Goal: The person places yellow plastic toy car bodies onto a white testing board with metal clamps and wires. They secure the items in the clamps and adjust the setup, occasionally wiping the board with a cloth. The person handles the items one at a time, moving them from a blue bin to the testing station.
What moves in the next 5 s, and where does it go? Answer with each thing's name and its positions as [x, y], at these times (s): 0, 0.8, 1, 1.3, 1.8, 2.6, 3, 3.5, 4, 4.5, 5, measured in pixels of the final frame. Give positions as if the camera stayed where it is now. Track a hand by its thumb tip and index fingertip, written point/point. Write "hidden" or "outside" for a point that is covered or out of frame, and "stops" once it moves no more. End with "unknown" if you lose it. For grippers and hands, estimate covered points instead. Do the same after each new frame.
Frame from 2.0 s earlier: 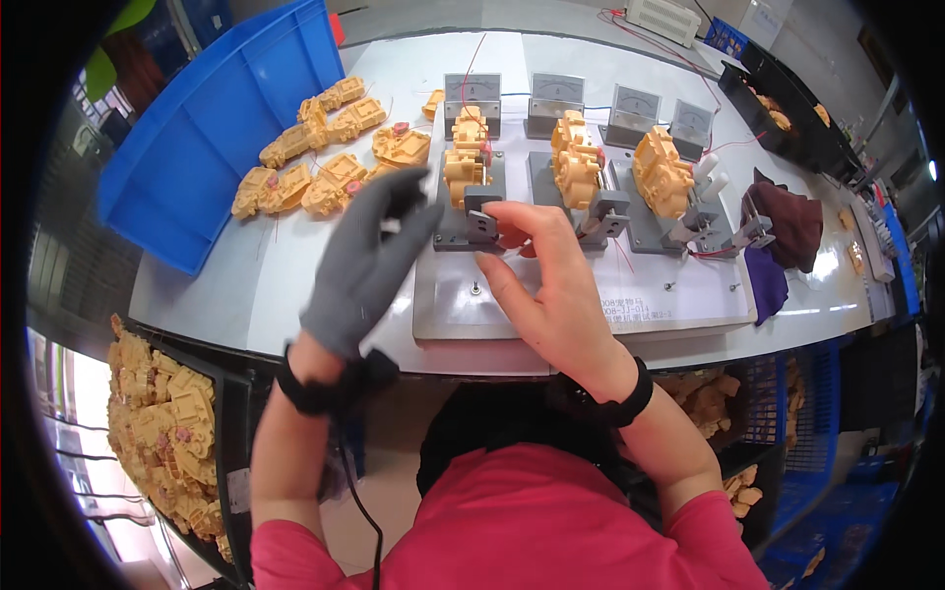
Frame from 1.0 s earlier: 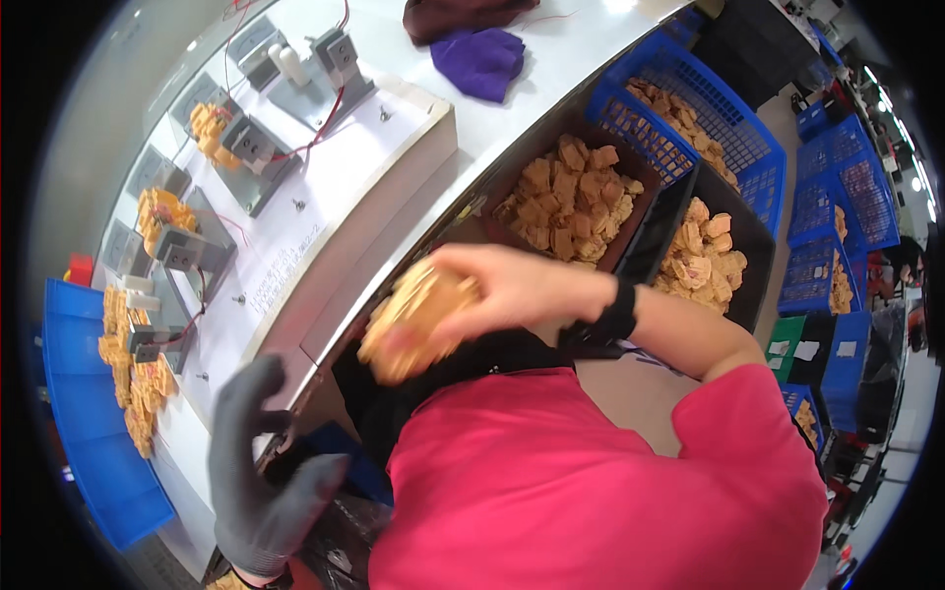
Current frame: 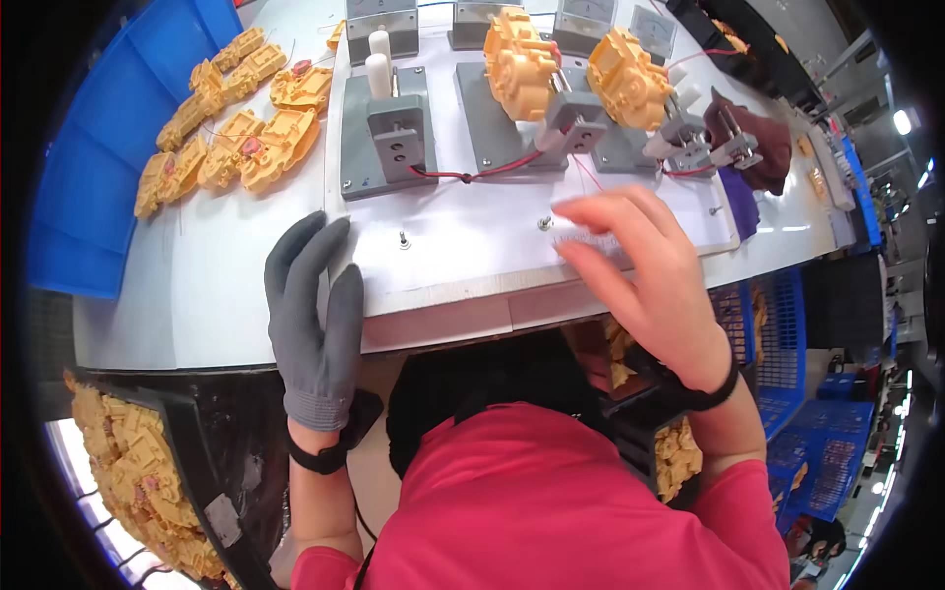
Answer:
left hand: [346, 280]/[335, 228] [354, 308]/[348, 245] [352, 305]/[348, 244] [385, 295]/[367, 236] [391, 292]/[378, 229] [363, 297]/[355, 243] [357, 306]/[351, 245] [354, 307]/[350, 245] [353, 306]/[350, 245] [353, 305]/[348, 244] [349, 299]/[348, 243]
right hand: [575, 257]/[576, 239] [564, 242]/[563, 222] [567, 239]/[564, 220] [591, 234]/[588, 222] [592, 229]/[590, 218] [561, 239]/[563, 223] [558, 244]/[559, 225] unknown

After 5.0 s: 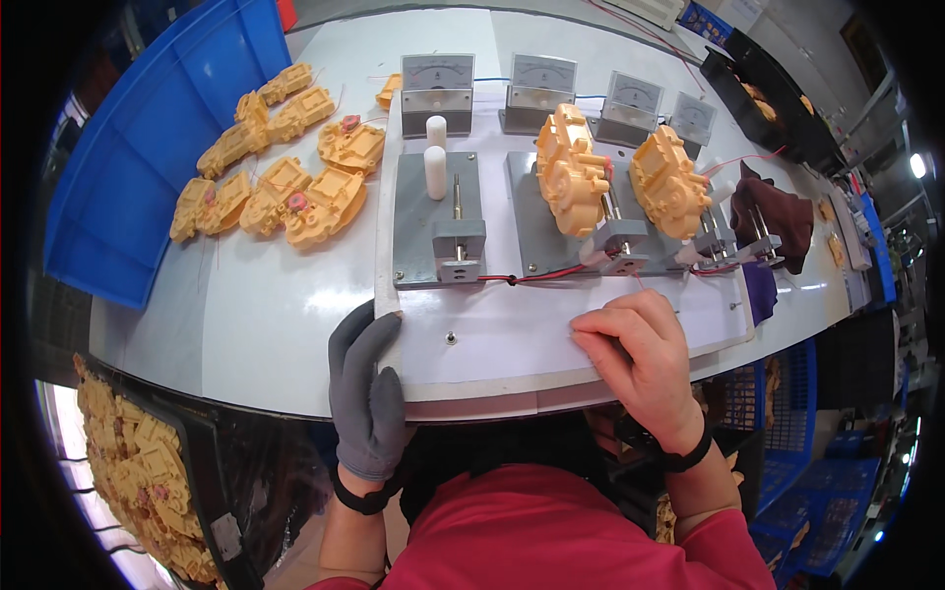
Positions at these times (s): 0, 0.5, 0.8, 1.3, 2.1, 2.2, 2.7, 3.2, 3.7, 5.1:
yellow plastic toy car body: [571, 170] [571, 170] [571, 170] [571, 170] [571, 170] [571, 170] [574, 165] [551, 172] [655, 323] hidden
grey metal sliding clamp: [625, 251] [625, 251] [625, 251] [625, 251] [625, 251] [621, 255] [618, 257] [601, 276] hidden [593, 246]
left hand: [388, 376]/[388, 319] [387, 375]/[387, 318] [381, 369]/[384, 316] [369, 360]/[375, 311] [520, 228]/[585, 121] [525, 206]/[604, 113] [506, 196]/[593, 121] [528, 200]/[558, 173] [533, 367]/[673, 272] [336, 362]/[330, 315]
right hand: [580, 337]/[587, 325] [582, 335]/[587, 324] [582, 333]/[586, 323] [577, 322]/[582, 316] [596, 309]/[630, 236] [586, 307]/[624, 229] [587, 305]/[620, 229] [566, 327]/[582, 262] [652, 403]/[771, 328] [675, 323]/[682, 302]

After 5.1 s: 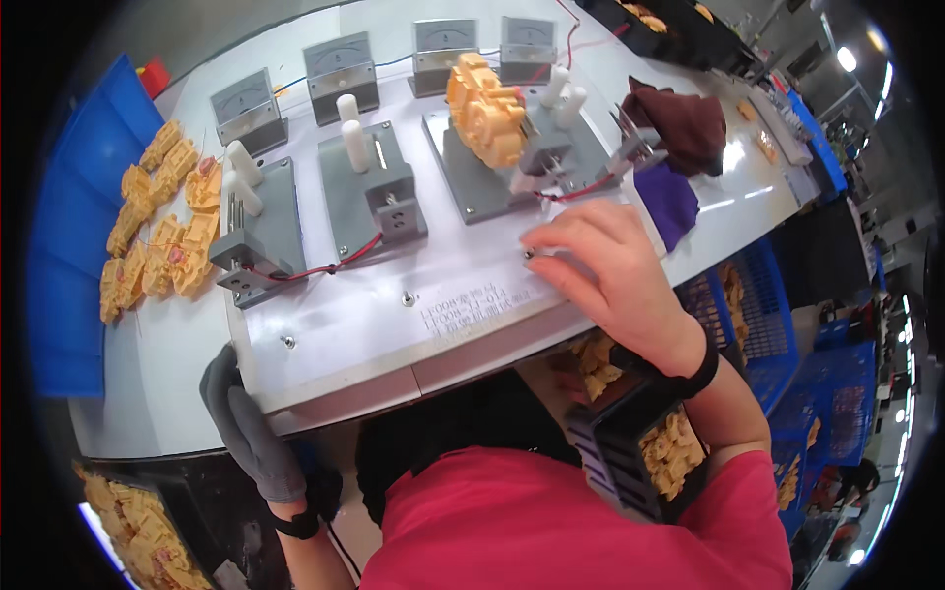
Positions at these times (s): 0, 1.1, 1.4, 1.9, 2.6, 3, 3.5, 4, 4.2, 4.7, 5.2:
left hand: [229, 392]/[220, 350] [241, 416]/[236, 368] [234, 411]/[233, 364] [231, 386]/[210, 350] [218, 399]/[208, 348] [217, 391]/[211, 343] [223, 392]/[210, 344] [239, 394]/[211, 344] [230, 408]/[202, 367] [232, 401]/[223, 358] [230, 405]/[225, 356]
right hand: [547, 267]/[546, 242] [556, 276]/[548, 254] [546, 271]/[541, 252] [527, 271]/[538, 261] [500, 269]/[513, 265] [503, 268]/[516, 265] [504, 271]/[516, 264] [516, 265]/[528, 263] [511, 272]/[521, 264] [534, 272]/[536, 258] [536, 272]/[539, 258]

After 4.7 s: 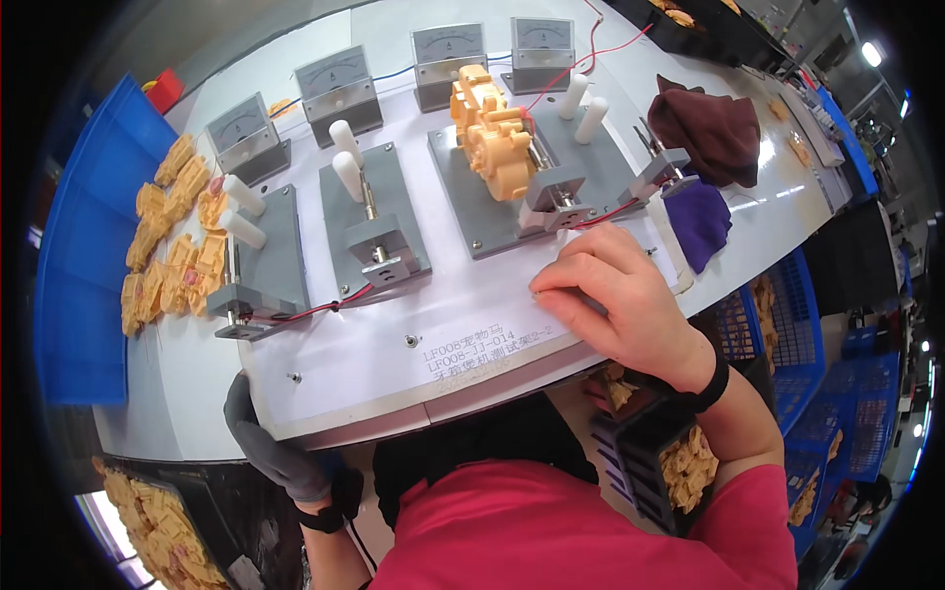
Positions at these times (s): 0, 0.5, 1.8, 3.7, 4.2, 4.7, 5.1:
yellow plastic toy car body: [492, 133] [492, 133] [492, 133] [492, 133] [492, 133] [492, 133] [506, 162]
grey metal sliding clamp: [561, 199] [561, 199] [561, 199] hidden hidden [556, 195] [554, 222]
left hand: [248, 418]/[240, 374] [245, 422]/[242, 372] [232, 418]/[232, 364] [284, 403]/[272, 357] [291, 408]/[278, 366] [236, 341]/[201, 240] [468, 176]/[495, 140]
right hand: [547, 301]/[549, 287] [549, 300]/[552, 287] [542, 294]/[547, 279] [625, 231]/[651, 178] unknown

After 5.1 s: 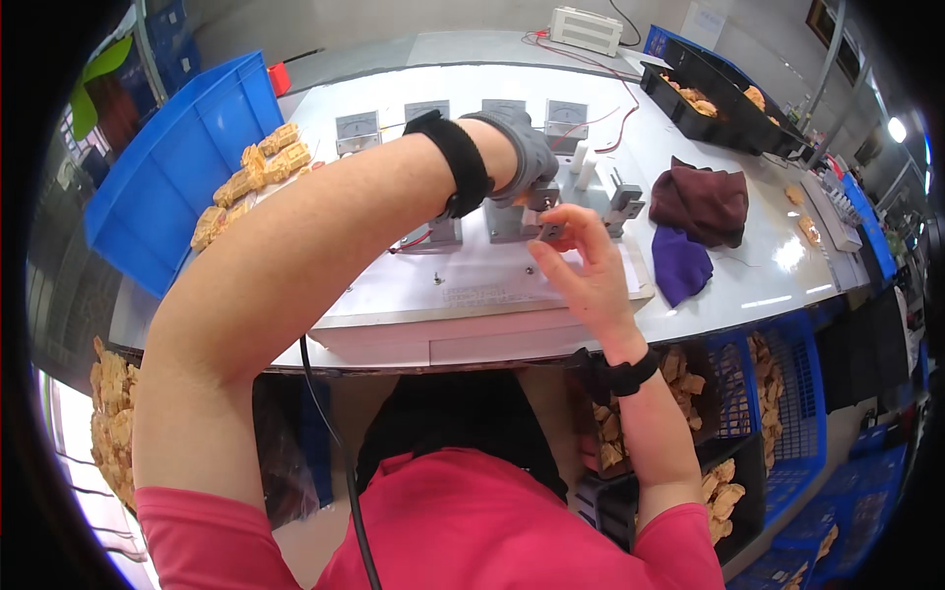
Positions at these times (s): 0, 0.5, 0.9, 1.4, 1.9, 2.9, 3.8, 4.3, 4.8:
yellow plastic toy car body: [516, 168] [511, 179] [545, 420] [661, 409] hidden hidden hidden hidden hidden
yellow plastic toy car body: [266, 214] [266, 214] [266, 214] [266, 214] [272, 209] [267, 241] [321, 159] [342, 157] [346, 179]
grey metal sliding clamp: [343, 221] [343, 221] [343, 221] [343, 221] [343, 221] [348, 223] [341, 241] [345, 242] [346, 224]
grey metal sliding clamp: [548, 223] [551, 204] stops
left hand: [502, 195]/[525, 178] [446, 212]/[507, 150] [449, 444]/[508, 387] [330, 379]/[333, 328] [277, 237]/[276, 198] [228, 241]/[258, 229] [299, 148]/[313, 139] [349, 174]/[346, 141] [302, 234]/[297, 200]
right hand: [532, 249]/[543, 217] [530, 286]/[593, 207] [548, 438]/[555, 411] [655, 414]/[668, 404] [521, 419]/[516, 395] [356, 250]/[356, 213] [339, 269]/[344, 235] [341, 269]/[347, 236] [359, 279]/[364, 258]

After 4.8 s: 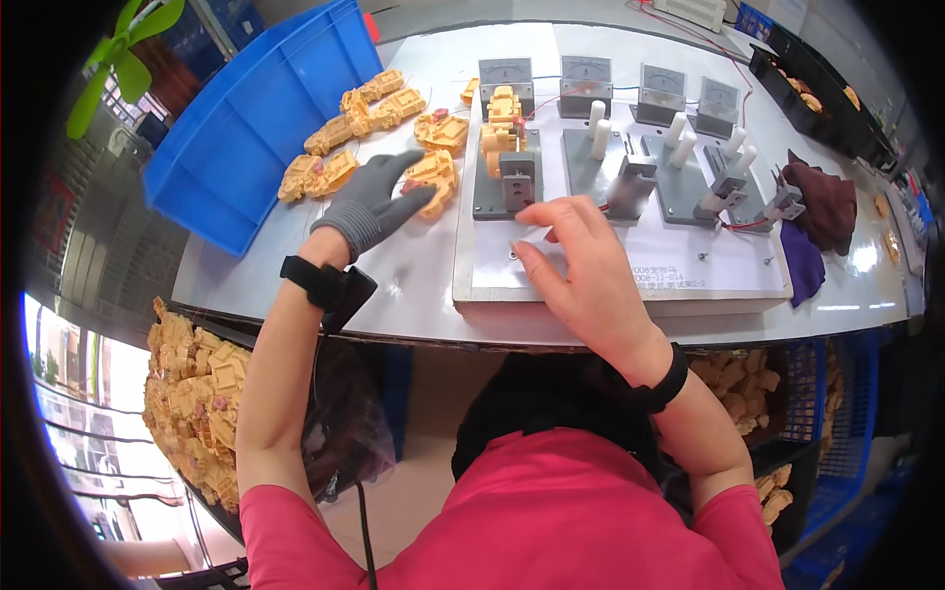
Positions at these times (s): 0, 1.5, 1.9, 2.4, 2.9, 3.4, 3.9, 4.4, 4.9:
yellow plastic toy car body: [430, 181] [448, 101] [499, 72] [550, 60] [580, 82] [613, 120] [605, 131] stops
yellow plastic toy car body: [440, 131] [440, 131] [440, 131] [440, 131] [440, 131] [440, 131] [440, 131] [454, 140] [409, 181]
grey metal sliding clamp: [633, 181] [633, 181] [634, 186] [643, 198] [645, 201] [645, 201] [640, 184] stops
left hand: [433, 191]/[420, 153] [368, 110]/[450, 106] [424, 80]/[485, 85] [518, 94]/[509, 47] [538, 96]/[575, 72] [568, 142]/[639, 113] [449, 68]/[448, 29] [450, 165]/[459, 121] [415, 210]/[393, 169]
right hand: [526, 249]/[534, 227] [642, 204]/[651, 171] [632, 214]/[639, 176] [630, 218]/[636, 197] [628, 220]/[634, 199] [628, 221]/[636, 198] [646, 214]/[667, 172] [647, 218]/[661, 190] [651, 214]/[660, 184]

